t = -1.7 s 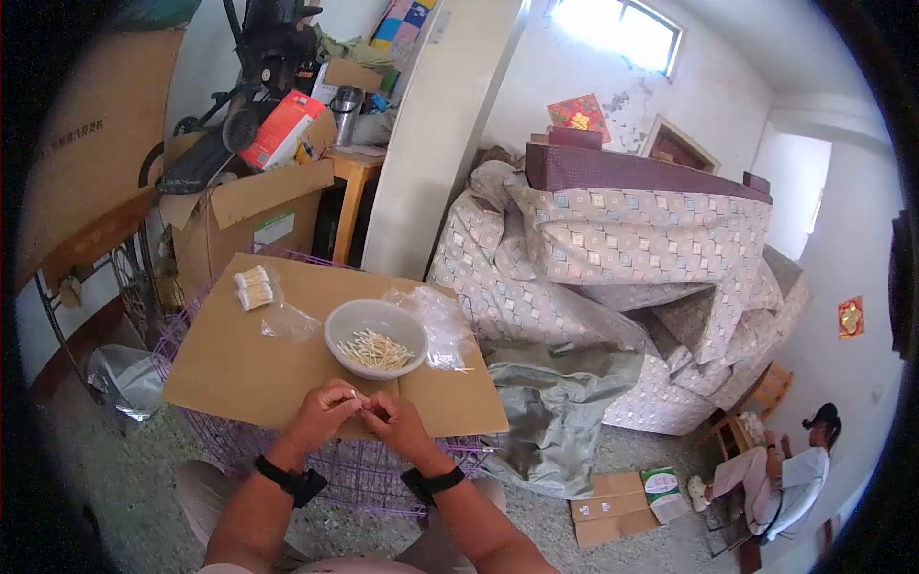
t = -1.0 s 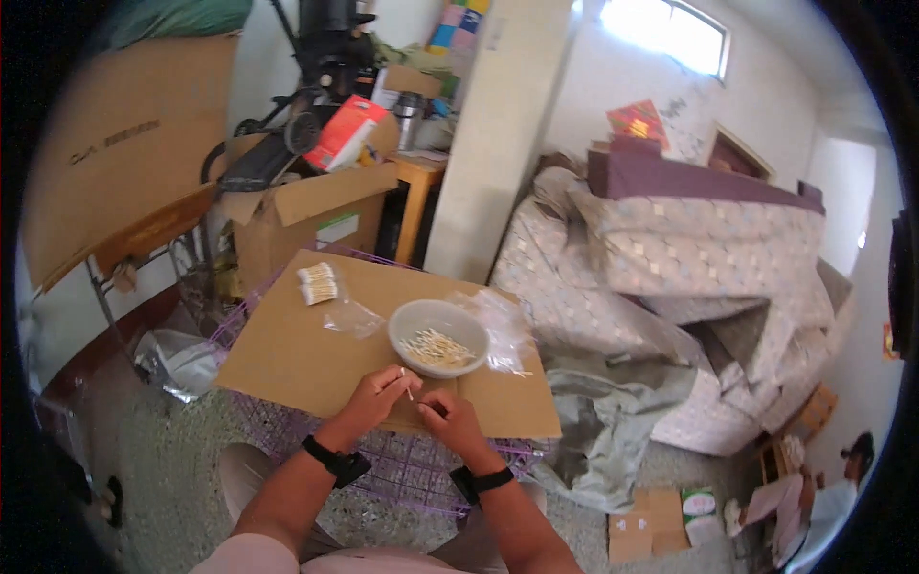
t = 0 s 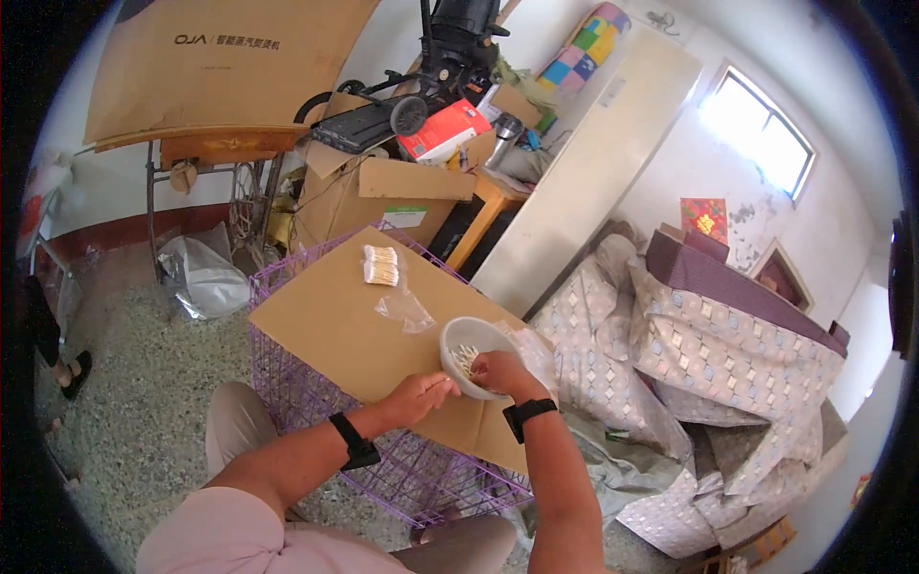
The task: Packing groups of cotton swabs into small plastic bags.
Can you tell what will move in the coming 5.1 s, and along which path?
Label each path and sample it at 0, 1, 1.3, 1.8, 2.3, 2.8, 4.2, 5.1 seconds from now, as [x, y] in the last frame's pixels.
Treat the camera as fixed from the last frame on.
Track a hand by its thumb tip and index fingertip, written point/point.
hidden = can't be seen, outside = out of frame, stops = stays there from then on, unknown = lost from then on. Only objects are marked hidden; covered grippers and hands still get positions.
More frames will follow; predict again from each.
small bunch of cotton swabs: [449, 382] [446, 377] [443, 375] [436, 373] [438, 370] [434, 368] [429, 371] [419, 360]
wooden cotton swab: hidden [508, 329] hidden hidden hidden hidden [445, 385] [429, 363]
left hand: [450, 383]/[455, 394] [447, 378]/[454, 392] [447, 380]/[452, 390] [438, 375]/[445, 389] [437, 370]/[443, 383] [439, 373]/[445, 385] [440, 379]/[447, 382] [426, 370]/[429, 373]
right hand: [474, 376]/[478, 370] [512, 316]/[498, 329] [577, 369]/[537, 385] outside outside outside [446, 399]/[444, 393] [482, 521]/[474, 485]

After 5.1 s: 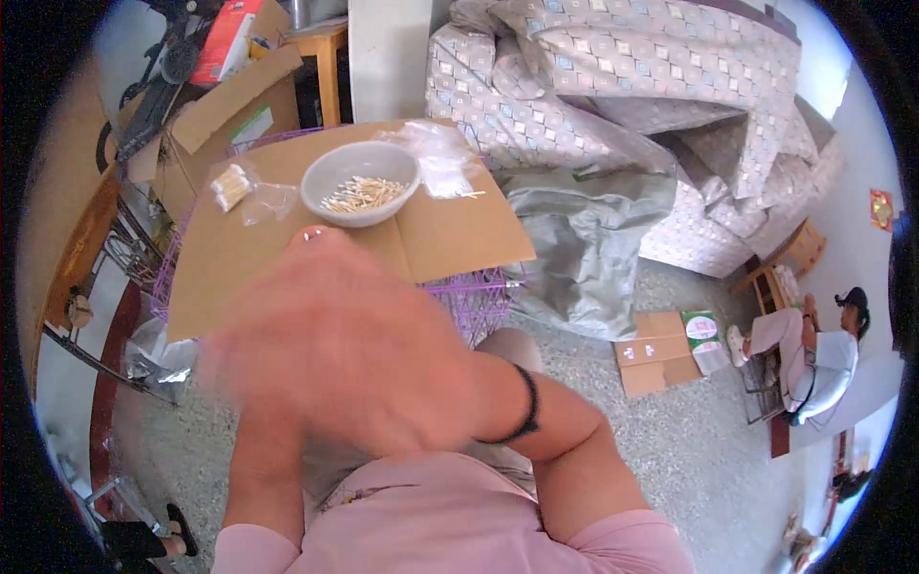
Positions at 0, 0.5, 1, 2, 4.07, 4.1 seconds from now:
small bunch of cotton swabs: [307, 237] [313, 236] [311, 232] [331, 232] [330, 226] [318, 233]
wooden cotton swab: [319, 231] [343, 244] [341, 239] [354, 241] [357, 238] [344, 242]
left hand: [319, 239]/[328, 239] [332, 233]/[340, 233] [326, 230]/[334, 226] [344, 230]/[352, 230] [338, 229]/[346, 229] [332, 228]/[339, 228]
right hand: [281, 421]/[217, 377] [335, 495]/[243, 441] [336, 459]/[282, 397] unknown

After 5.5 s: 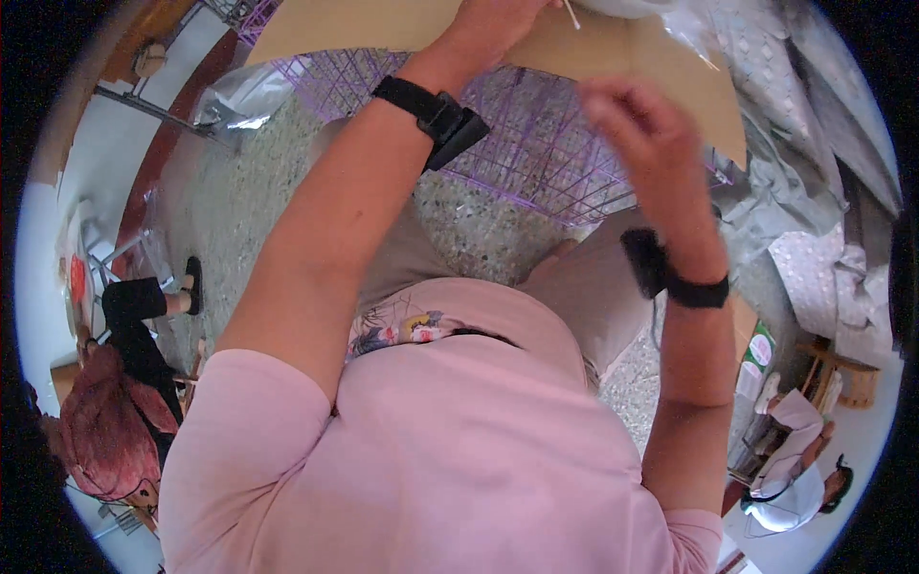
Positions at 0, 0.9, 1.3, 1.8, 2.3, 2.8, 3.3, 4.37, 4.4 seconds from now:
small bunch of cotton swabs: hidden outside [576, 1] outside [585, 15] outside outside hidden hidden
wooden cotton swab: hidden [568, 14] [624, 18] [593, 38] [587, 35] [569, 18] hidden hidden hidden
left hand: outside [568, 3]/[574, 13] [592, 10]/[590, 12] outside/[586, 14] [586, 19]/[598, 18] outside/[594, 13] outside/[568, 7] outside/[611, 3] outside/[615, 2]
right hand: [593, 107]/[589, 95] [577, 39]/[581, 37] [620, 18]/[613, 17] [595, 34]/[597, 37] [588, 42]/[590, 39] [575, 43]/[579, 37] [611, 5]/outside [638, 5]/[647, 6] [644, 7]/[654, 7]

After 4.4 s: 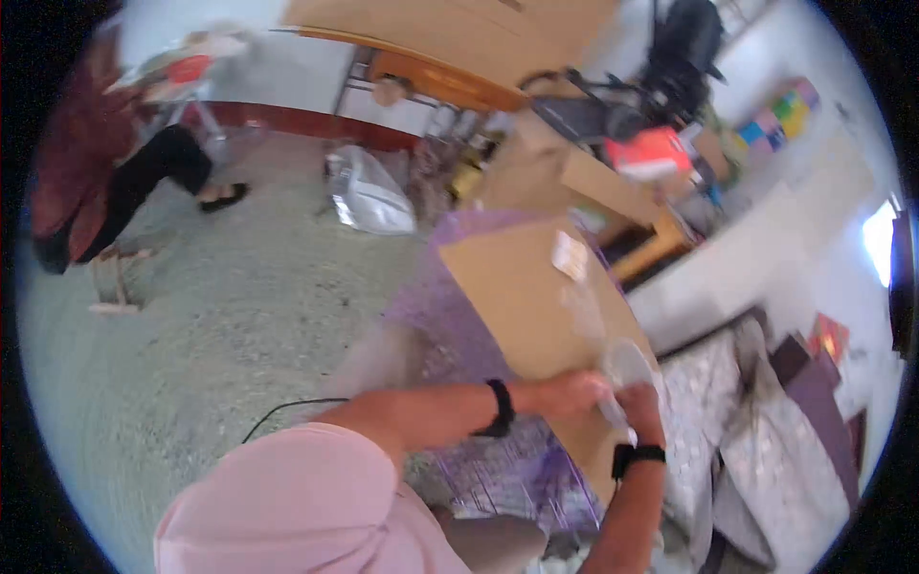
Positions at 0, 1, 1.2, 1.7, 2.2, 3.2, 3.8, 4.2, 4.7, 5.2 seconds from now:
left hand: [603, 396]/[607, 398] [586, 390]/[589, 393] [584, 396]/[587, 397] [583, 401]/[583, 402] [585, 397]/[586, 398] [581, 405]/[581, 406] [586, 397]/[584, 398] [584, 398]/[584, 399] [583, 399]/[584, 402] [584, 384]/[581, 396]
right hand: [619, 398]/[625, 400] [580, 409]/[579, 406] [579, 410]/[577, 409] [571, 409]/[573, 411] [581, 412]/[581, 413] [578, 410]/[579, 415] [569, 409]/[572, 413] stops

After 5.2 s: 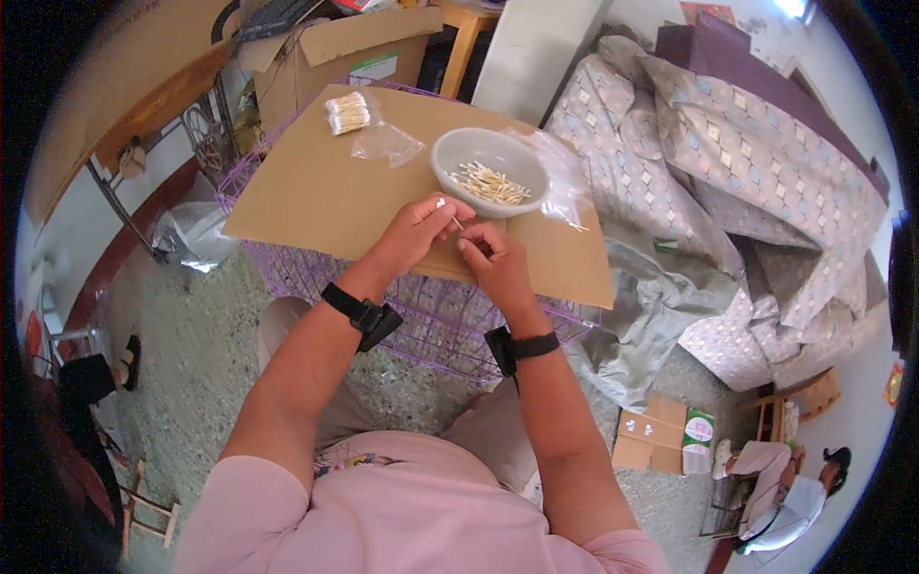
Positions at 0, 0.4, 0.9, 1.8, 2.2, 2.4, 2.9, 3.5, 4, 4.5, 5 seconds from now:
small bunch of cotton swabs: [438, 205] [423, 196] [424, 197] [420, 191] [423, 192] [433, 196] [412, 189] [438, 209] [420, 199] [424, 203] [446, 218]
wooden cotton swab: hidden hidden hidden hidden hidden [477, 202] [484, 221] [469, 223] [459, 217] [460, 218] [482, 227]
left hand: [454, 209]/[467, 221] [433, 196]/[452, 208] [439, 199]/[452, 202] [434, 196]/[448, 201] [437, 199]/[451, 208] [446, 195]/[464, 204] [425, 190]/[440, 191] [459, 222]/[463, 216] [444, 206]/[449, 204] [446, 210]/[450, 206] [467, 232]/[461, 231]
right hand: [461, 247]/[467, 241] [475, 234]/[476, 229] [488, 187]/[489, 181] [469, 155]/[473, 156] [442, 205]/[447, 200] [484, 206]/[483, 206] [483, 225]/[487, 225] [472, 235]/[477, 232] [467, 236]/[471, 228] [474, 234]/[476, 231] [484, 228]/[488, 228]

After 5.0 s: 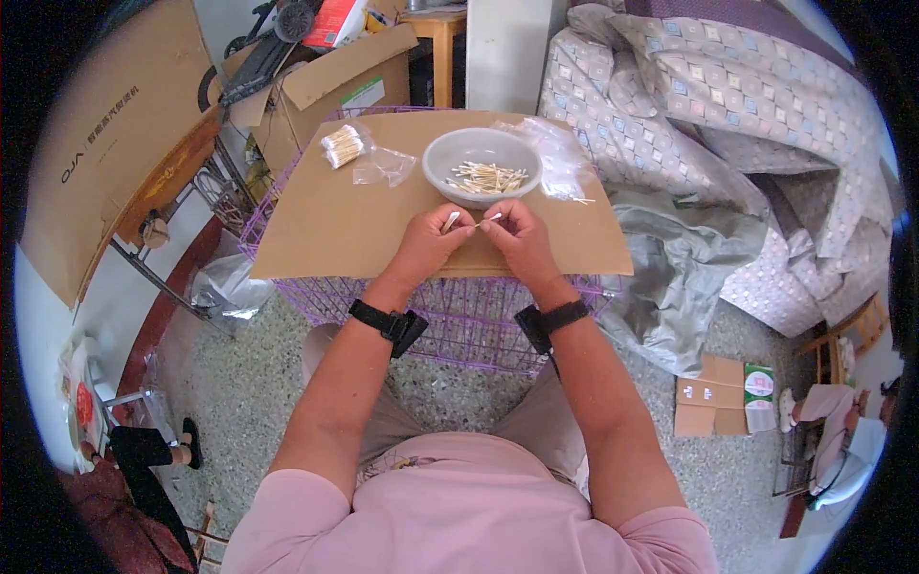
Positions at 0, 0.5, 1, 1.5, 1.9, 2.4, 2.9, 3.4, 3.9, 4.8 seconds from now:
small bunch of cotton swabs: [449, 221] [450, 222] [440, 216] [438, 215] [438, 215] [443, 207] [424, 203] [428, 204] stops
wooden cotton swab: [485, 221] [475, 219] [467, 223] [465, 222] [464, 222] [466, 223] [447, 220] hidden hidden hidden
left hand: [472, 229]/[467, 229] [474, 233]/[468, 231] [466, 220]/[470, 219] [462, 218]/[467, 218] [462, 220]/[468, 218] [456, 211]/[467, 219] [431, 197]/[454, 209] [438, 202]/[453, 204] [447, 203]/[464, 209] [444, 202]/[461, 208]
right hand: [486, 222]/[491, 221] [479, 229]/[481, 227] [474, 237]/[481, 234] [474, 239]/[476, 234] [472, 238]/[475, 233] [488, 231]/[487, 226] outside outside [513, 165]/[503, 161] [522, 174]/[522, 168]

